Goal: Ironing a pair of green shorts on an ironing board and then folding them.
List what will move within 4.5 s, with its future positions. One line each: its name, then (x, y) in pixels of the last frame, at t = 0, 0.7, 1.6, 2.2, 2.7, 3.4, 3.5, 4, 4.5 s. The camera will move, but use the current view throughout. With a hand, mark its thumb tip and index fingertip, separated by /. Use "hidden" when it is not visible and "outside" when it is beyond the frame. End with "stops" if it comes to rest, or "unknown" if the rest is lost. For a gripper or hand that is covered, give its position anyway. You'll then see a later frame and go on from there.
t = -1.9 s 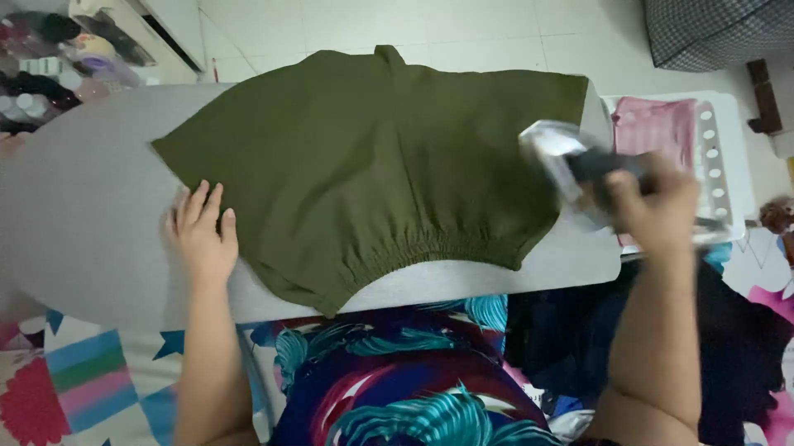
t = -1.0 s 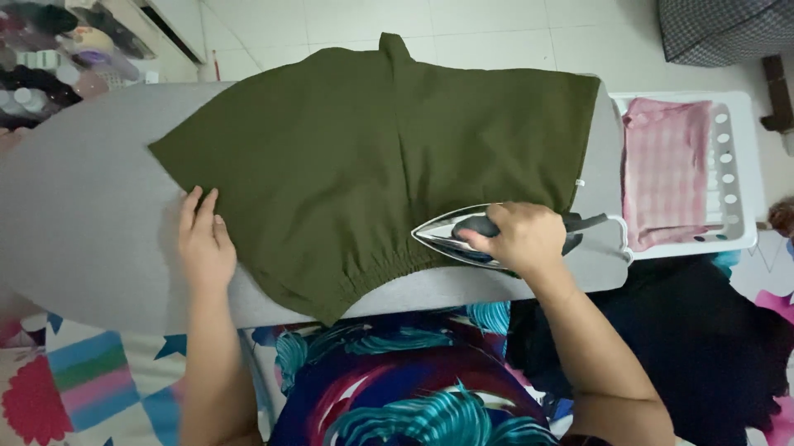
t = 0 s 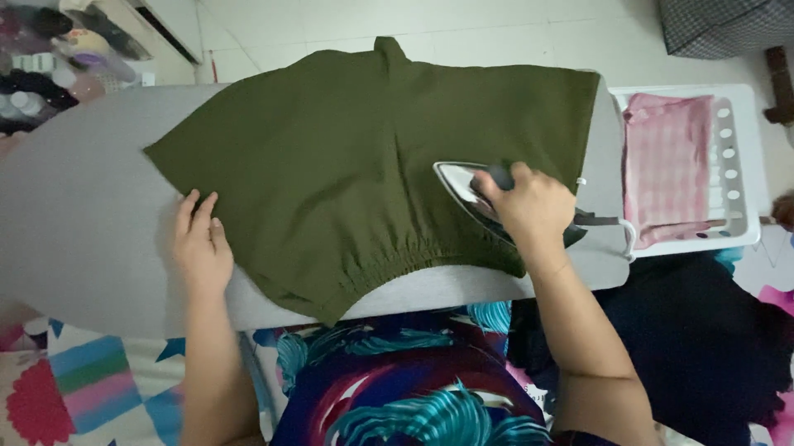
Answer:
white and gray clothes iron: (506, 202) (484, 179) (492, 187) (505, 225) (455, 252) (363, 277) (357, 281) (358, 293) (481, 214)
right hand: (476, 179)/(517, 189) (454, 172)/(496, 169) (467, 181)/(501, 176) (486, 233)/(519, 219) (427, 271)/(454, 251) (328, 324)/(359, 294) (322, 330)/(354, 296) (317, 346)/(347, 311) (446, 216)/(492, 218)

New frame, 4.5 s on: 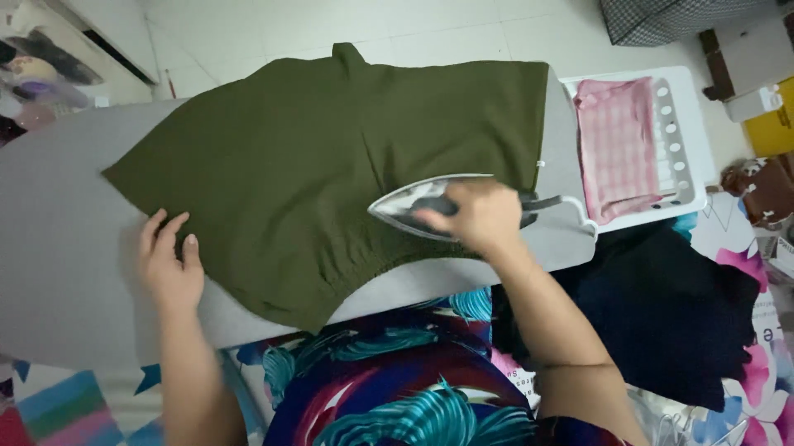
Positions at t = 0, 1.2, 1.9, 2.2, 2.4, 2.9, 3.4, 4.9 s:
white and gray clothes iron: (449, 207) (454, 132) (436, 135) (444, 147) (457, 160) (464, 170) (293, 210) (301, 225)
right hand: (416, 212)/(460, 210) (426, 105)/(466, 122) (403, 116)/(435, 112) (417, 130)/(448, 128) (428, 147)/(457, 142) (450, 154)/(477, 149) (259, 237)/(277, 205) (272, 254)/(293, 223)

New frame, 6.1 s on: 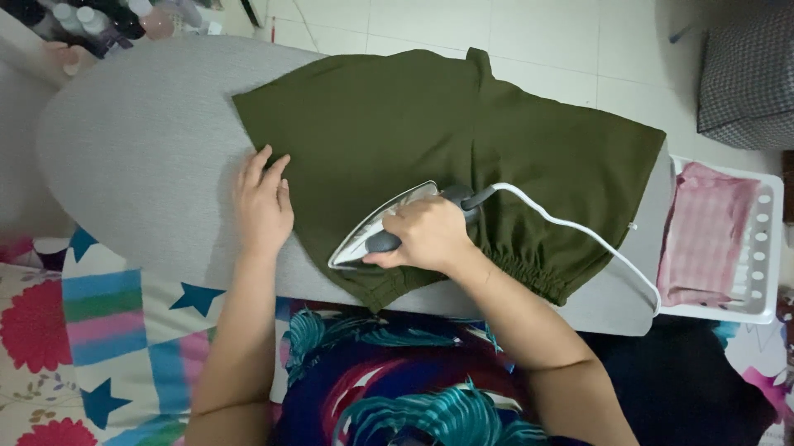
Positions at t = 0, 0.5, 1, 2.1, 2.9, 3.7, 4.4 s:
white and gray clothes iron: (399, 228) (397, 220) (395, 213) (349, 150) (340, 133) (404, 140) (415, 178)
left hand: (281, 179)/(288, 159) (282, 179)/(288, 159) (282, 178)/(286, 159) (277, 183)/(258, 148) (271, 186)/(267, 148) (271, 189)/(275, 158) (270, 188)/(277, 160)
right hand: (367, 257)/(396, 232) (366, 246)/(394, 219) (360, 234)/(392, 210) (307, 139)/(348, 134) (299, 117)/(338, 115) (373, 140)/(400, 126) (386, 196)/(412, 171)

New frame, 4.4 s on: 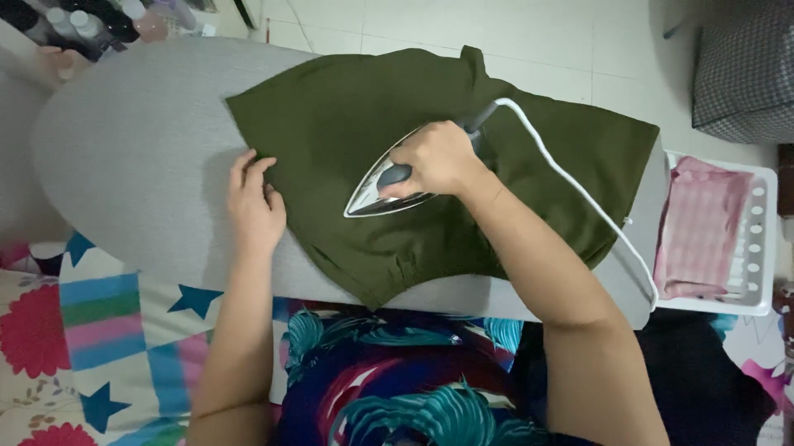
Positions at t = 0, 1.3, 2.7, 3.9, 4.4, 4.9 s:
white and gray clothes iron: (409, 176) (402, 229) (351, 154) (401, 120) (412, 153) (410, 200)
left hand: (265, 190)/(272, 161) (266, 193)/(275, 167) (253, 180)/(261, 168) (259, 188)/(274, 176) stops
right hand: (381, 195)/(407, 170) (372, 260)/(402, 234) (311, 148)/(350, 140) (370, 113)/(400, 105) (385, 126)/(417, 132) (381, 210)/(406, 189)

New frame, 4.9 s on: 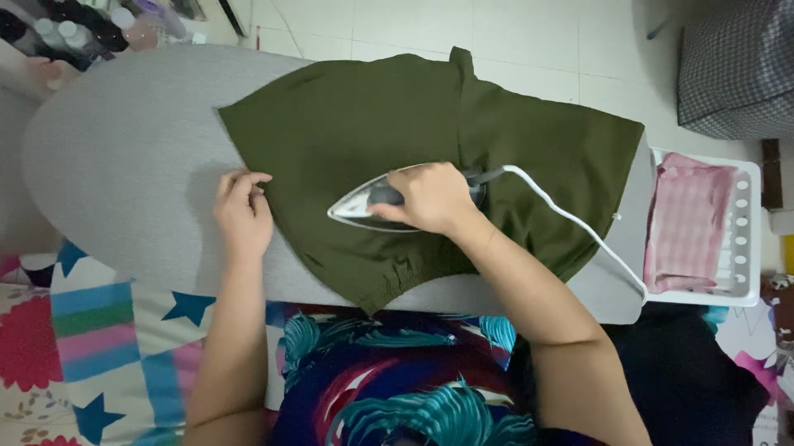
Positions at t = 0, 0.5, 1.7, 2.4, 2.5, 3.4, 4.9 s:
white and gray clothes iron: (402, 202) (401, 216) (393, 179) (398, 101) (398, 98) (397, 102) (364, 185)
right hand: (373, 212)/(398, 191) (372, 231)/(397, 211) (358, 180)/(392, 165) (368, 72)/(411, 81) (365, 68)/(409, 77) (364, 73)/(403, 84) (330, 188)/(359, 176)

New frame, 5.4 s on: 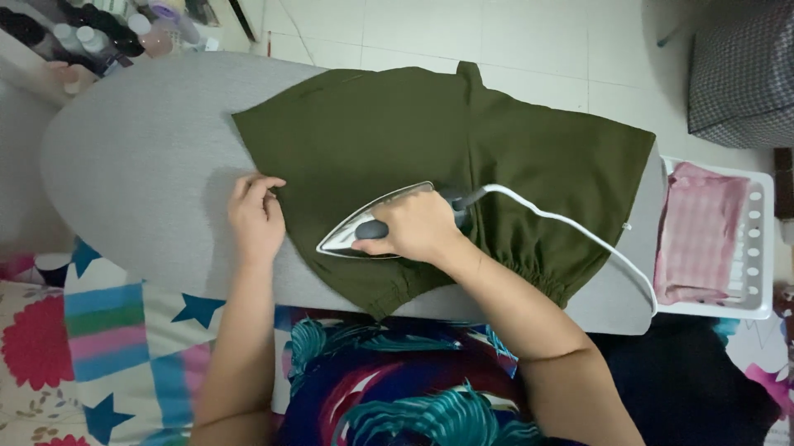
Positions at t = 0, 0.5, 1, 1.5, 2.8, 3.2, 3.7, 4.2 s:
white and gray clothes iron: (390, 224) (403, 222) (400, 228) (403, 223) (399, 204) (395, 195) (397, 177) (404, 171)
right hand: (361, 246)/(384, 227) (370, 235)/(400, 219) (371, 249)/(398, 226) (372, 248)/(396, 224) (369, 225)/(394, 203) (365, 211)/(393, 192) (363, 182)/(394, 165) (370, 178)/(400, 158)

